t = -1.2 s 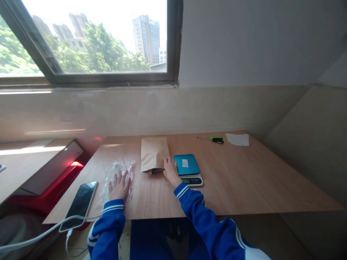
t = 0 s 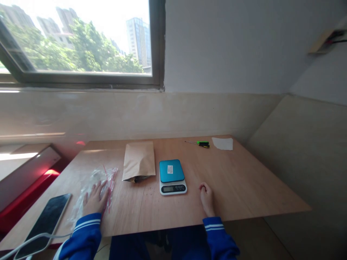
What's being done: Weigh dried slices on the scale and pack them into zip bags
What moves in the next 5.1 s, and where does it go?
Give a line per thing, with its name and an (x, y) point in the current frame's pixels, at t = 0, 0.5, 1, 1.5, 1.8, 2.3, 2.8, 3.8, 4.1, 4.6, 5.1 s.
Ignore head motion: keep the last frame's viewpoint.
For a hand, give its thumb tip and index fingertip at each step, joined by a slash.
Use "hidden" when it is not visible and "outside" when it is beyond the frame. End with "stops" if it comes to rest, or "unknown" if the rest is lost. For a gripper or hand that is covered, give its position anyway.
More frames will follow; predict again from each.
orange and dark dried slice: hidden hidden hidden (130, 182) (158, 179) (166, 175) stops
dark dried slice: hidden hidden hidden hidden hidden hidden hidden (139, 181) (164, 179) (174, 171) (172, 170)
pale dried slice: hidden hidden hidden hidden hidden hidden hidden (143, 178) (156, 191) stops
left hand: (106, 187)/(105, 181) (101, 189)/(103, 184) (138, 180)/(127, 179) (135, 182)/(126, 179) (156, 179)/(153, 175) (156, 177)/(154, 175) (137, 177)/(133, 176) (139, 186)/(137, 190) (157, 180)/(155, 186) (170, 164)/(167, 162) (156, 194)/(152, 186)

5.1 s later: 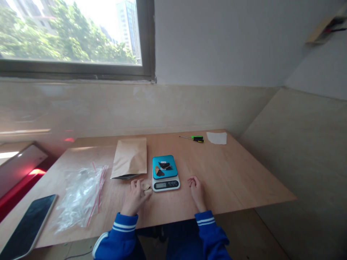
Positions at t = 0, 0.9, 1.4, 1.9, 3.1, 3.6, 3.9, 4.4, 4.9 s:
pale dried slice: (146, 187) (146, 185) (145, 173) (161, 159) stops
left hand: (148, 191)/(144, 183) (142, 189)/(143, 185) (144, 174)/(145, 173) (162, 162)/(160, 157) (120, 174)/(126, 168) (119, 178)/(125, 172) stops
right hand: (192, 181)/(188, 182) (192, 182)/(188, 182) (192, 181)/(188, 182) (191, 181)/(188, 182) (134, 190)/(124, 179) (125, 183)/(123, 178) (127, 184)/(126, 177) (129, 185)/(128, 177) (132, 187)/(129, 183)

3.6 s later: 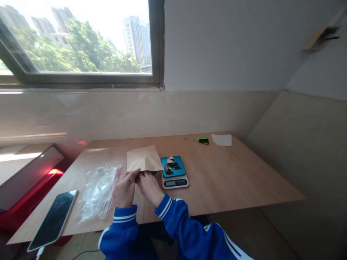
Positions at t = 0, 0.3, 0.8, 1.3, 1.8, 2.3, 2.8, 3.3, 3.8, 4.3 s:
curved brown dried slice: hidden hidden hidden (146, 180) (181, 166) (175, 170) stops
right hand: (139, 180)/(136, 176) (140, 181)/(139, 175) (142, 181)/(141, 175) (146, 184)/(143, 179) (181, 169)/(179, 167) (182, 173)/(177, 168) (153, 191)/(142, 187) (148, 183)/(144, 174) (151, 180)/(146, 175) (154, 179)/(146, 178)

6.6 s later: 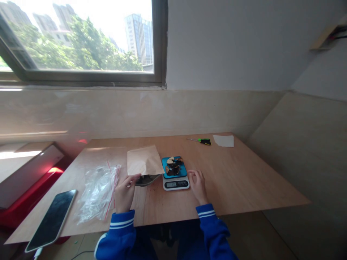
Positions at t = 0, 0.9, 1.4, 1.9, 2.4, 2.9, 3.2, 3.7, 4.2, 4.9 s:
brown kraft paper pouch: (145, 163) (144, 164) (144, 163) (144, 163) (144, 163) (142, 165) (141, 169) (141, 168) (142, 169) (143, 170)
orange and dark dried slice: (169, 170) (169, 169) (177, 161) (205, 173) (204, 173) (176, 168) (180, 166) (145, 175) hidden hidden
left hand: (136, 177)/(139, 175) (135, 178)/(138, 176) (135, 179)/(138, 176) (136, 178)/(139, 176) (137, 178)/(139, 175) (130, 174)/(132, 172) (128, 175)/(131, 174) (128, 175)/(131, 174) (131, 177)/(135, 178) (134, 181)/(139, 182)
right hand: (190, 173)/(188, 172) (168, 170)/(167, 170) (177, 164)/(179, 161) (205, 171)/(208, 173) (205, 171)/(207, 173) (176, 172)/(177, 168) (180, 169)/(182, 166) (149, 180)/(147, 176) (148, 178)/(142, 175) (149, 183)/(147, 185)

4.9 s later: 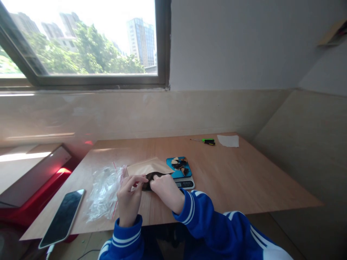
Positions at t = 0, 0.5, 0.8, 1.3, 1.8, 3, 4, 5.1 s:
small dark dried slice: hidden (152, 181) (177, 169) (175, 173) stops
left hand: (141, 181)/(146, 182) (139, 178)/(142, 180) (131, 178)/(134, 178) (129, 179)/(132, 179) (139, 182)/(142, 183) (117, 191)/(108, 190) (114, 190)/(109, 189) (145, 180)/(148, 176)
right hand: (155, 183)/(153, 185) (156, 178)/(155, 180) (181, 170)/(179, 171) (179, 173)/(177, 175) (199, 180)/(198, 174) (202, 194)/(198, 191) (200, 193)/(196, 191) (187, 160)/(184, 159)

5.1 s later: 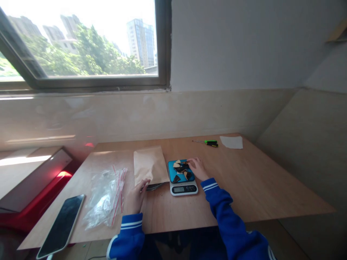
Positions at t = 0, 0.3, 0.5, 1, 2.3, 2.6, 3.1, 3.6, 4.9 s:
brown kraft paper pouch: (150, 167) (148, 165) (150, 171) (151, 178) (155, 180) (154, 178) (150, 177) (151, 175) (146, 176)
curved brown dried slice: (188, 175) (188, 174) (188, 174) (188, 175) (190, 176) (185, 176) (159, 184) hidden hidden
left hand: (146, 185)/(149, 181) (139, 177)/(143, 173) (140, 173)/(142, 170) (137, 181)/(144, 180) (144, 185)/(155, 191) (145, 181)/(154, 178) (138, 182)/(144, 177) (136, 183)/(143, 178) (141, 189)/(151, 179)
right hand: (189, 163)/(187, 162) (184, 173)/(186, 166) (185, 176)/(187, 167) (187, 176)/(188, 169) (189, 177)/(190, 171) (183, 179)/(183, 168) (159, 192)/(157, 179) (142, 194)/(139, 184) (159, 182)/(159, 188)

